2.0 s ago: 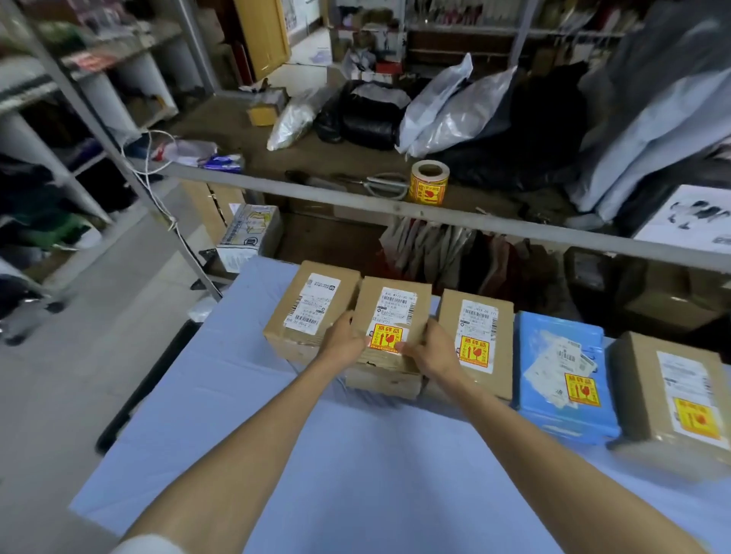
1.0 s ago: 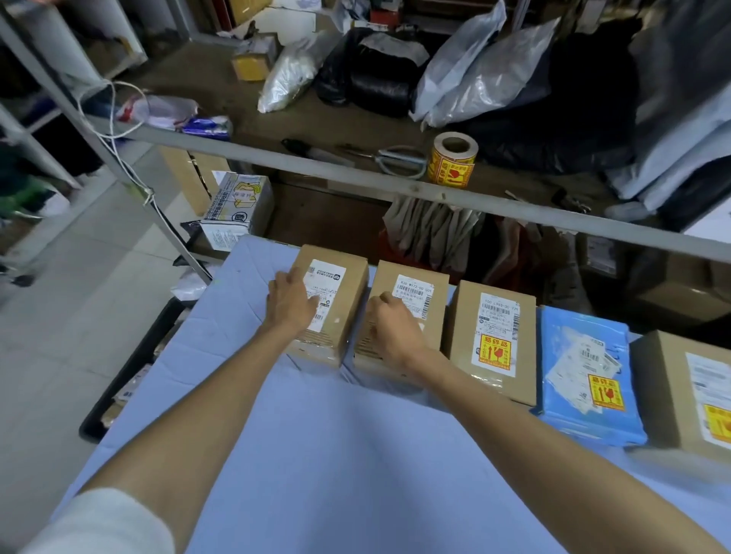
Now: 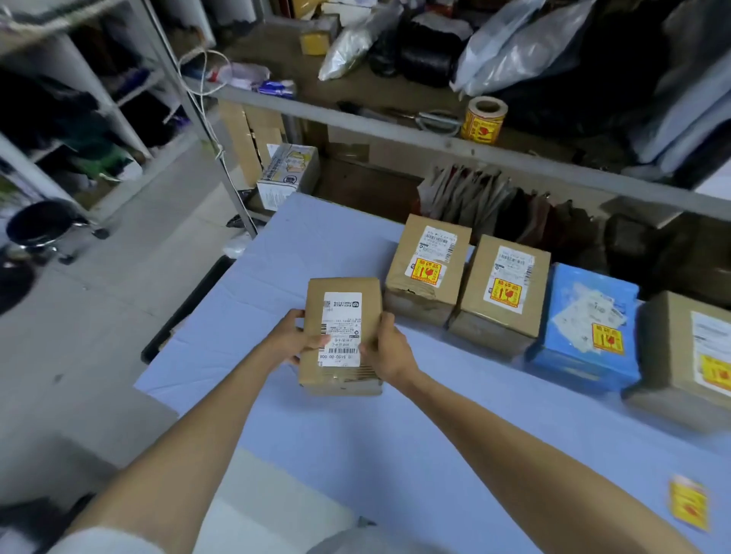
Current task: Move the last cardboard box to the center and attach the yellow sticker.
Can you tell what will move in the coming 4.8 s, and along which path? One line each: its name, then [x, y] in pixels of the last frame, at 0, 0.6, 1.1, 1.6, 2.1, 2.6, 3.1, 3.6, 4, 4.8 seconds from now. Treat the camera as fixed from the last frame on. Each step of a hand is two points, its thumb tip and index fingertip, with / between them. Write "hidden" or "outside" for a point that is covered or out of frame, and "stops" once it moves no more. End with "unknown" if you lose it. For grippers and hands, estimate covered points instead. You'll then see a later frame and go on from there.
taped cardboard box with white shipping label: [342, 334] [466, 388] [565, 424] [568, 430] [569, 439] [567, 439] [567, 438] [565, 445] stops
yellow fragile sticker: [689, 503] [689, 503] [689, 503] [689, 503] [689, 503] [624, 491] [621, 491] [649, 420] [624, 405] [621, 397]
left hand: [330, 342]/[312, 319] [463, 399]/[434, 350] [560, 434]/[531, 373] [566, 441]/[536, 381] [569, 447]/[538, 388] [570, 448]/[539, 390] [571, 449]/[538, 390] [649, 423]/[637, 391] [631, 392]/[627, 388] [614, 392]/[610, 394]
right hand: [363, 344]/[381, 323] [486, 409]/[508, 376] [599, 455]/[626, 421] [604, 459]/[624, 425] [646, 474]/[654, 458] [634, 522]/[643, 490] [637, 512]/[655, 504] [659, 435]/[665, 432] [640, 411]/[643, 406] [640, 398]/[643, 391]

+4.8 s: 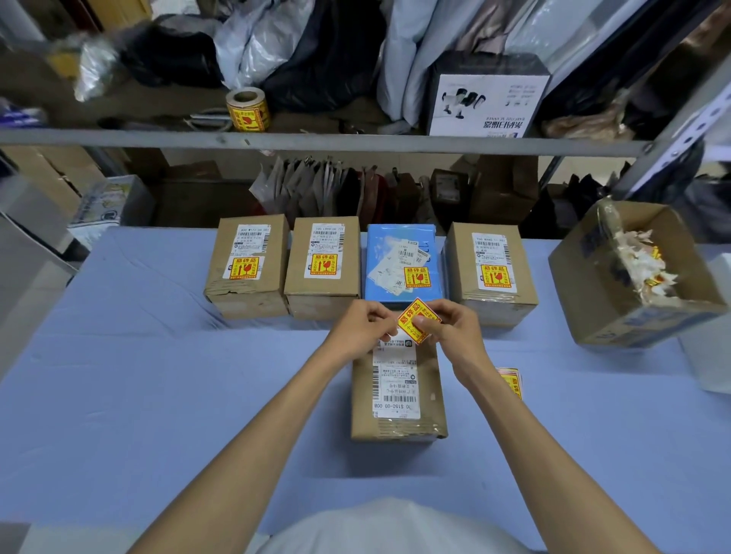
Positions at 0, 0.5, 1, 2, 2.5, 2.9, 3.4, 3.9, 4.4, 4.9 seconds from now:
yellow fragile sticker: [418, 321] [419, 313] [417, 315] [415, 313] [405, 318] [404, 320] [398, 320] [394, 316] [404, 314] [403, 318]
left hand: [397, 319]/[397, 322] [396, 308]/[397, 313] [395, 311]/[398, 317] [400, 312]/[403, 315] [400, 315]/[402, 316] [403, 313]/[402, 316] [404, 309]/[392, 315] [398, 318]/[390, 315] [365, 308]/[376, 314] [369, 303]/[376, 301]
right hand: [415, 317]/[416, 309] [417, 309]/[418, 301] [414, 311]/[416, 304] [414, 314]/[424, 297] [410, 312]/[402, 313] [403, 313]/[397, 314] [407, 312]/[400, 316] [414, 313]/[408, 316] [427, 313]/[420, 314] [425, 316]/[418, 321]

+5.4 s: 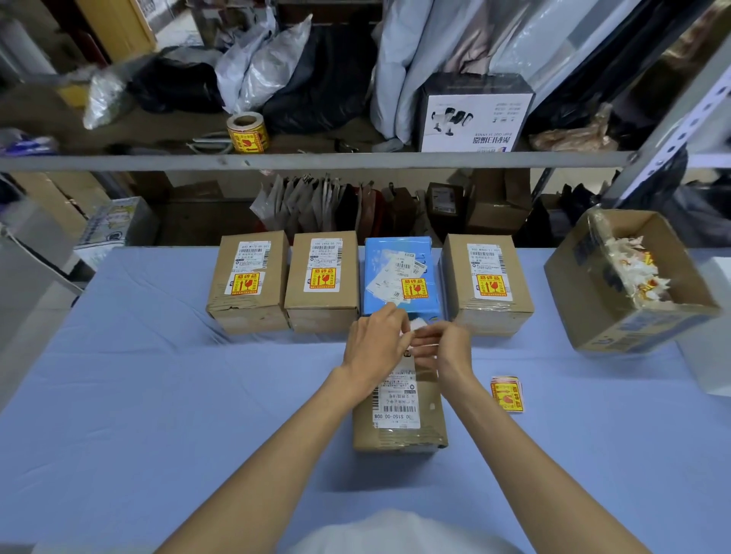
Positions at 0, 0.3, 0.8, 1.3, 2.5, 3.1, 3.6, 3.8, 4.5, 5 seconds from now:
yellow fragile sticker: [417, 328] [406, 326] [402, 344] [400, 381] [395, 405] stops
white sticker backing paper: hidden hidden hidden hidden hidden hidden hidden hidden [404, 316] [397, 297]
left hand: [415, 325]/[406, 326] [400, 320]/[395, 329] [387, 341]/[383, 342] [388, 374]/[385, 377] [384, 396]/[359, 386] [390, 407]/[385, 393] [370, 385]/[364, 366] [369, 360]/[368, 343] [399, 308]/[400, 305] [394, 285]/[397, 294]
right hand: [433, 323]/[413, 335] [423, 326]/[420, 328] [415, 350]/[418, 344] [414, 380]/[417, 377] [403, 403]/[419, 387] [413, 402]/[413, 393] [417, 391]/[408, 378] [403, 364]/[397, 344] [401, 313]/[407, 313] [396, 301]/[397, 298]

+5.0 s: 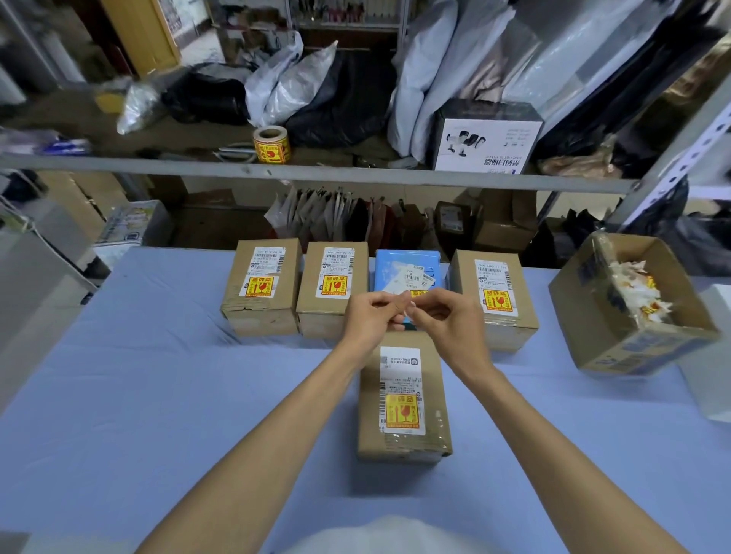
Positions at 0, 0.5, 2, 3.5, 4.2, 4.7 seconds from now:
taped cardboard box with white shipping label: [403, 395] [403, 395] [403, 395] [410, 392] [354, 405] [148, 399]
yellow fragile sticker: [402, 411] [402, 411] [402, 411] [402, 411] [356, 426] [151, 416]
left hand: [407, 292]/[409, 302] [407, 299]/[411, 298] [595, 305]/[597, 308] [400, 369]/[379, 344] [346, 416]/[326, 391] [147, 409]/[120, 391]
right hand: [408, 307]/[409, 305] [412, 302]/[412, 300] [633, 322]/[631, 319] [434, 367]/[443, 350] [372, 411]/[378, 370] [165, 399]/[182, 372]

